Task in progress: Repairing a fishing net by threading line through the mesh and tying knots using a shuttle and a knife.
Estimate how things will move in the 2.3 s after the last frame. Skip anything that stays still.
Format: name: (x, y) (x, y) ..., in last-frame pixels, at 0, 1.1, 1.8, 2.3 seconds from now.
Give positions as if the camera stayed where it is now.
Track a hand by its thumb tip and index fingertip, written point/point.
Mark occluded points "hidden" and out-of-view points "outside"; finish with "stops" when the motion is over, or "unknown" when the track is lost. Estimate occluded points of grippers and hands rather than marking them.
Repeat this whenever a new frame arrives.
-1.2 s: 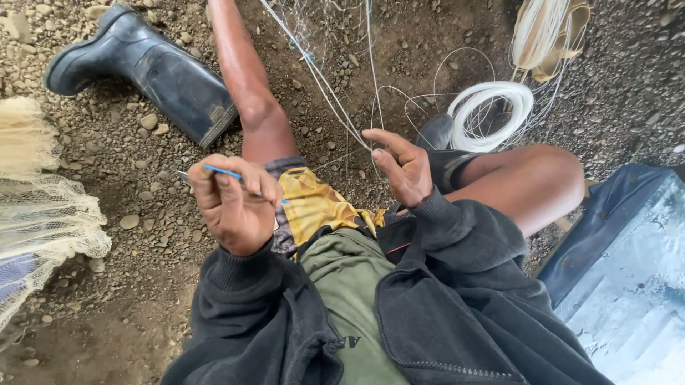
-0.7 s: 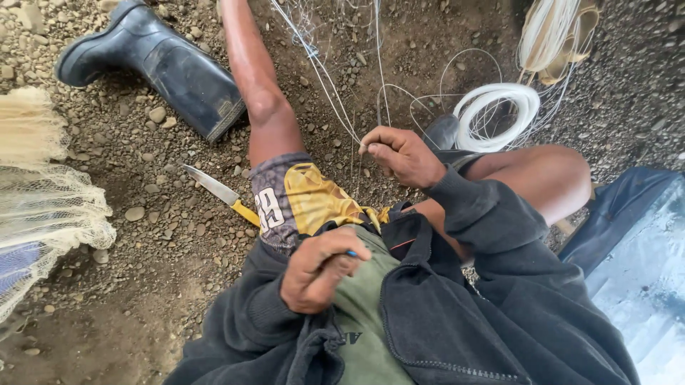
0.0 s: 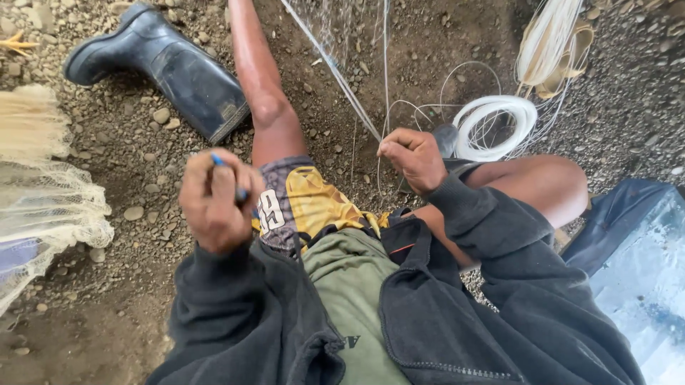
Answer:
blue netting shuttle: (228, 176) (218, 180) (611, 368) hidden
fishing net with white edge lines: (345, 86) (375, 63) (355, 57) (361, 44)
left hand: (223, 161)/(241, 159) (263, 201)/(268, 200) (578, 360)/(613, 354) (569, 346)/(622, 355)
right hand: (384, 143)/(380, 149) (410, 137)/(415, 103) (404, 115)/(400, 116) (404, 100)/(397, 98)

